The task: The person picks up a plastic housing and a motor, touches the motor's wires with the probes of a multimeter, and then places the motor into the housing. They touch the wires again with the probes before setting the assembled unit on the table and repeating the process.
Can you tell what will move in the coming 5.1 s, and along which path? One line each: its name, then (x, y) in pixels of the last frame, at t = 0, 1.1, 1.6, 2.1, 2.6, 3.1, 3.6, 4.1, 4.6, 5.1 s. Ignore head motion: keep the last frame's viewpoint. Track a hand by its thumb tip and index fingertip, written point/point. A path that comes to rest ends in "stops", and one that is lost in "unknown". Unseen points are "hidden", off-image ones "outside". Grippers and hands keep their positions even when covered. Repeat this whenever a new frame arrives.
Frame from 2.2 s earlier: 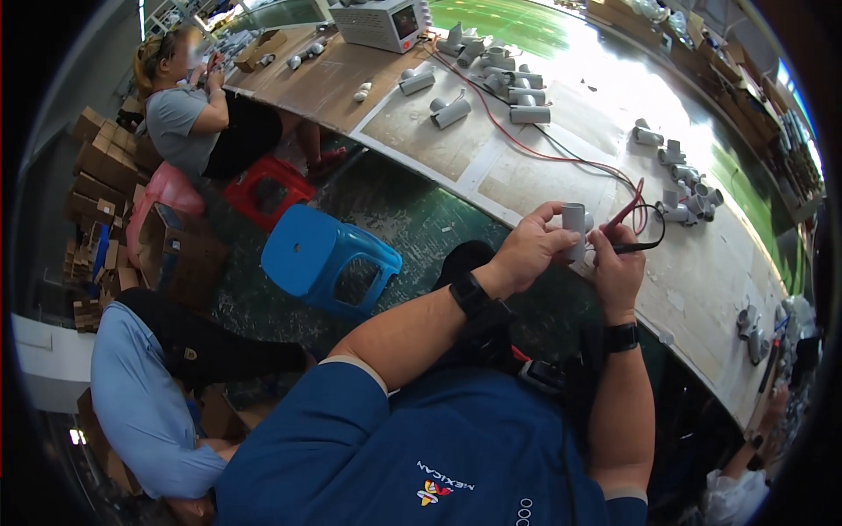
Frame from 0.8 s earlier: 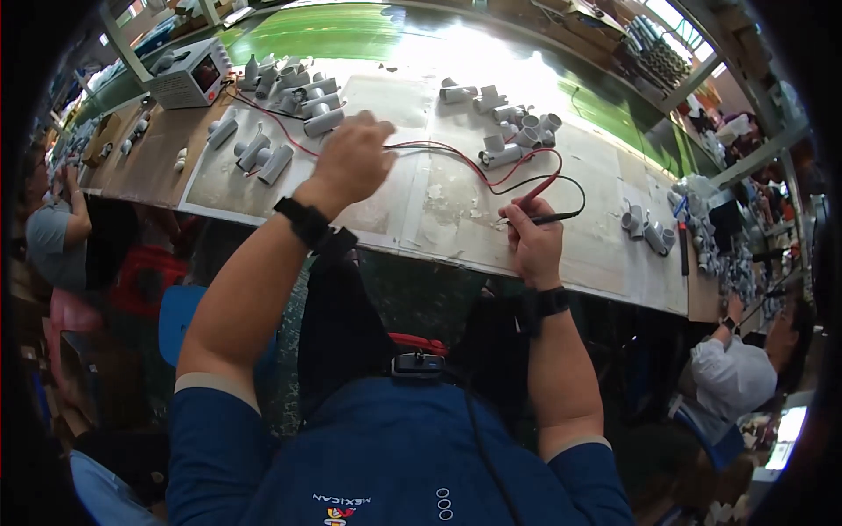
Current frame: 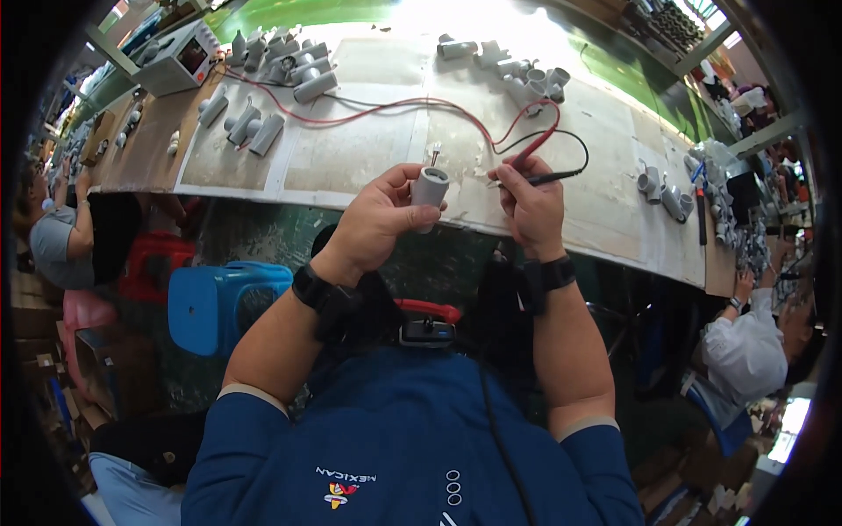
red and black test probes: (533, 164) (444, 172) (456, 177) (459, 177) (457, 177) (456, 175) (537, 165) (524, 167) (519, 175) (519, 164)
gray plastic housing: (429, 188) (409, 246) (421, 243) (422, 245) (421, 245) (418, 247) (306, 152) (273, 129) stops
gray plastic housing: (455, 49) (455, 49) (455, 49) (455, 49) (455, 49) (455, 49) (455, 49) (455, 49) (445, 53) (393, 182)
left hand: (436, 210)/(437, 178) (424, 263)/(423, 235) (437, 262)/(435, 235) (437, 262)/(435, 236) (437, 262)/(435, 237) (436, 263)/(432, 236) (319, 166)/(311, 136) (397, 80)/(398, 52) (440, 68)/(438, 46) (391, 198)/(406, 168)
right hand: (501, 168)/(503, 163) (418, 194)/(422, 187) (431, 192)/(435, 185) (431, 193)/(438, 186) (431, 193)/(437, 187) (431, 189)/(436, 182) (511, 164)/(513, 160) (496, 172)/(499, 166) (488, 182)/(491, 176) (488, 172)/(490, 167)

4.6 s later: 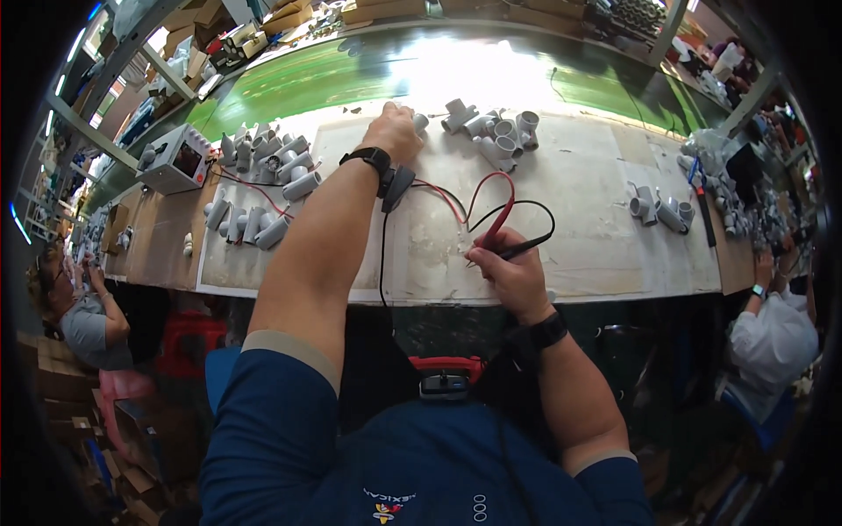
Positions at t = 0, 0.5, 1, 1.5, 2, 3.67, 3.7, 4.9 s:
red and black test probes: (503, 239) (499, 229) (468, 232) (442, 235) (442, 233) (454, 230) (454, 230) (521, 240)
gray plastic housing: (416, 122) (379, 279) (399, 289) (407, 292) (408, 289) (410, 291) (409, 292) (298, 236)
left hand: (415, 139)/(409, 116) (382, 291)/(393, 258) (397, 298)/(400, 262) (405, 298)/(407, 266) (409, 296)/(407, 262) (414, 294)/(411, 261) (414, 294)/(410, 263) (456, 121)/(453, 113)
right hand: (474, 253)/(476, 246) (471, 243)/(473, 237) (446, 244)/(448, 239) (418, 249)/(424, 247) (422, 244)/(428, 241) (431, 242)/(436, 239) (430, 242)/(435, 240) (496, 247)/(499, 241)

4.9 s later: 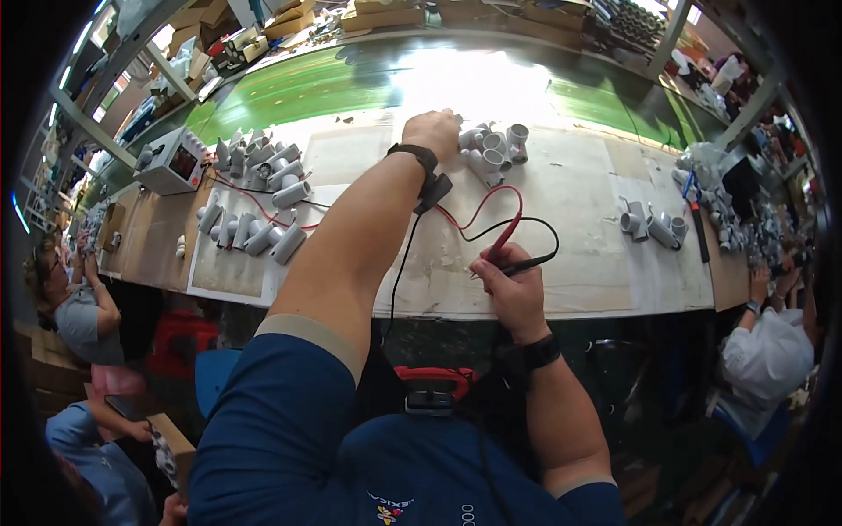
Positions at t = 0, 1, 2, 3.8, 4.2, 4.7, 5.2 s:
red and black test probes: (505, 256) (428, 249) (412, 246) (428, 252) (452, 248) (471, 251) (504, 258)
gray plastic housing: (454, 124) (360, 273) (365, 283) (380, 283) (349, 280) (218, 259) (215, 258)
left hand: (448, 133)/(445, 125) (384, 290)/(370, 260) (395, 302)/(372, 266) (403, 304)/(379, 263) (370, 294)/(346, 254) (218, 261)/(216, 255) (463, 188)/(457, 159)
right hand: (479, 263)/(483, 256) (401, 263)/(404, 255) (391, 260)/(396, 252) (405, 261)/(409, 257) (425, 254)/(427, 247) (447, 259)/(450, 249) (475, 262)/(477, 253)

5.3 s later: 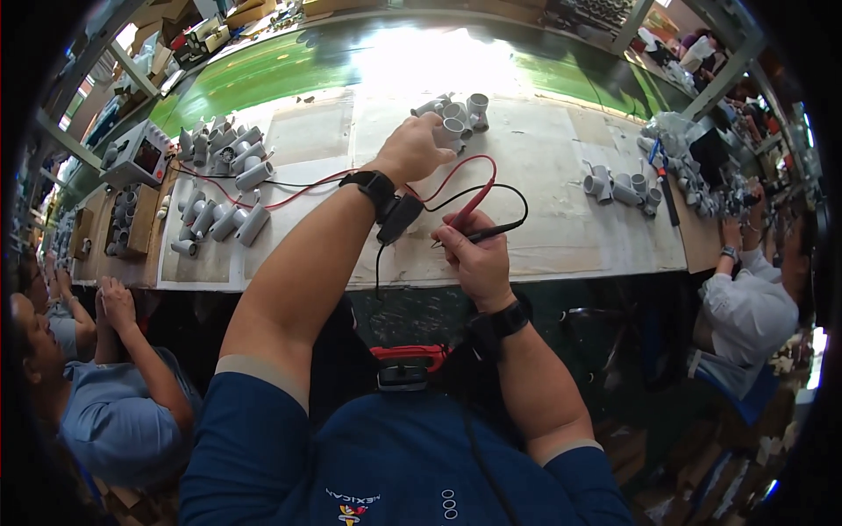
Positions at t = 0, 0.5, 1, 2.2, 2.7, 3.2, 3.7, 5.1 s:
red and black test probes: (471, 224) (471, 225) (413, 215) (383, 223) (381, 225) (387, 221) (390, 223) (468, 225)
gray plastic housing: (449, 131) (452, 134) (348, 267) (351, 272) (353, 272) (354, 270) (358, 271) (218, 237)
gray plastic housing: (428, 109) (428, 109) (428, 109) (428, 109) (428, 109) (428, 109) (428, 109) (447, 105)
left hand: (450, 153)/(441, 124) (461, 157)/(439, 125) (318, 243)/(355, 261) (326, 251)/(357, 266) (327, 253)/(358, 263) (329, 252)/(359, 257) (340, 254)/(368, 256) (434, 108)/(439, 86)
right hand: (445, 229)/(446, 221) (446, 230)/(447, 223) (389, 230)/(390, 222) (364, 240)/(368, 235) (365, 240)/(367, 235) (367, 238)/(370, 231) (372, 236)/(372, 231) (441, 236)/(443, 227)

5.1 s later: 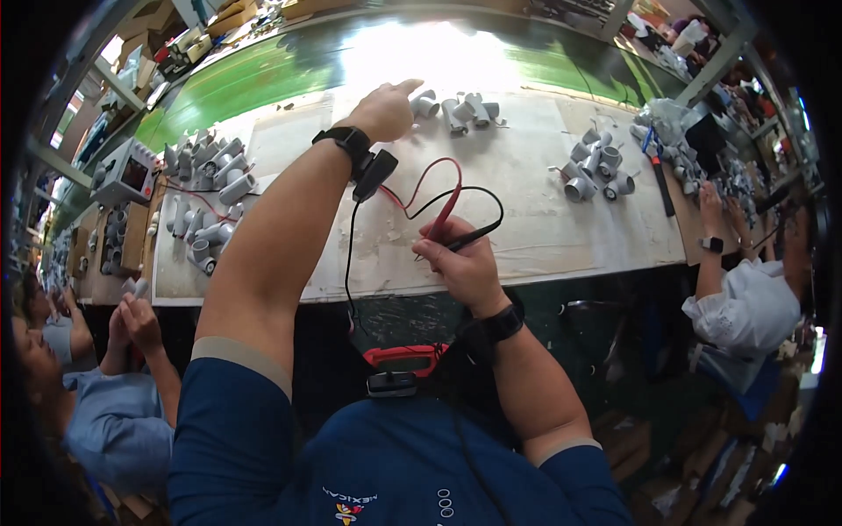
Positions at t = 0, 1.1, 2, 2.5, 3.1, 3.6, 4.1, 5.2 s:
red and black test probes: (447, 230) (387, 227) (365, 231) (365, 231) (367, 232) (375, 234) (375, 226) (472, 239)
gray plastic housing: (422, 104) (309, 256) (312, 263) (311, 265) (312, 266) (315, 271) (310, 266) hidden
left hand: (409, 108)/(413, 84) (328, 263)/(311, 246) (332, 270)/(312, 252) (332, 271)/(311, 252) (333, 271)/(311, 252) (336, 275)/(312, 254) (327, 272)/(303, 250) (432, 140)/(435, 102)
right hand: (420, 244)/(422, 234) (361, 241)/(364, 233) (343, 245)/(349, 239) (343, 249)/(349, 241) (344, 247)/(350, 240) (349, 248)/(354, 242) (352, 240)/(355, 235) (444, 250)/(448, 240)

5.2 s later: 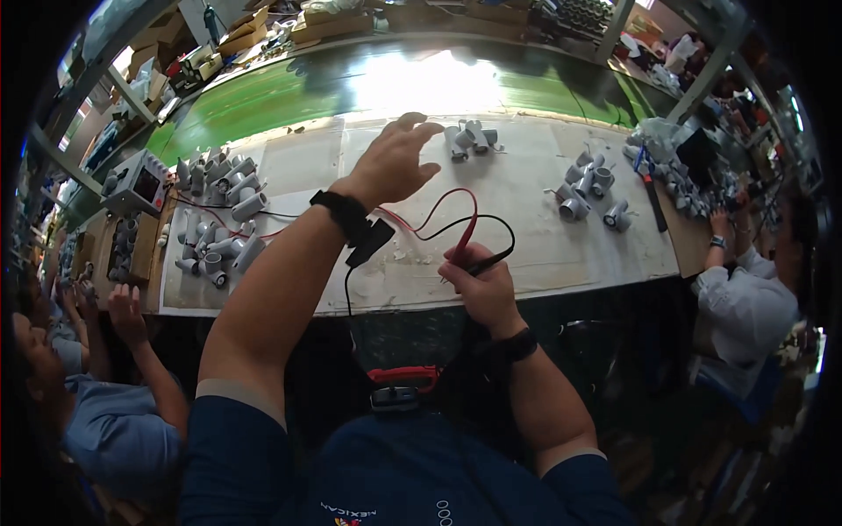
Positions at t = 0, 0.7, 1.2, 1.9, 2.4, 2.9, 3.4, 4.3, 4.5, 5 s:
red and black test probes: (470, 256) (452, 253) (432, 266) (418, 265) (375, 265) (376, 257) (436, 236) (375, 251) (354, 262) (348, 268)
small bunch of gray housings: (470, 138) (381, 162) hidden hidden hidden (297, 200) stops
large bunch of gray housings: (592, 179) (592, 179) (592, 179) (544, 163) (457, 161) (360, 167) stops
gray plastic housing: (571, 204) (571, 204) (571, 204) (571, 204) (571, 204) (471, 202) (319, 210) (326, 324) (338, 341) (341, 337)
left hand: (431, 163)/(434, 128) (382, 174)/(396, 147) (561, 192)/(586, 155) (540, 185)/(527, 158) (451, 172)/(442, 131) (578, 216)/(574, 207) (342, 201)/(328, 174) (315, 314)/(301, 307) (321, 332)/(327, 326) (324, 329)/(333, 325)
right hand: (443, 267)/(447, 258) (433, 265)/(436, 255) (422, 286)/(424, 275) (411, 282)/(408, 279) (378, 284)/(379, 281) (405, 302)/(402, 267) (409, 259)/(408, 251) (350, 266)/(352, 258) (334, 279)/(337, 270) (328, 288)/(331, 277)

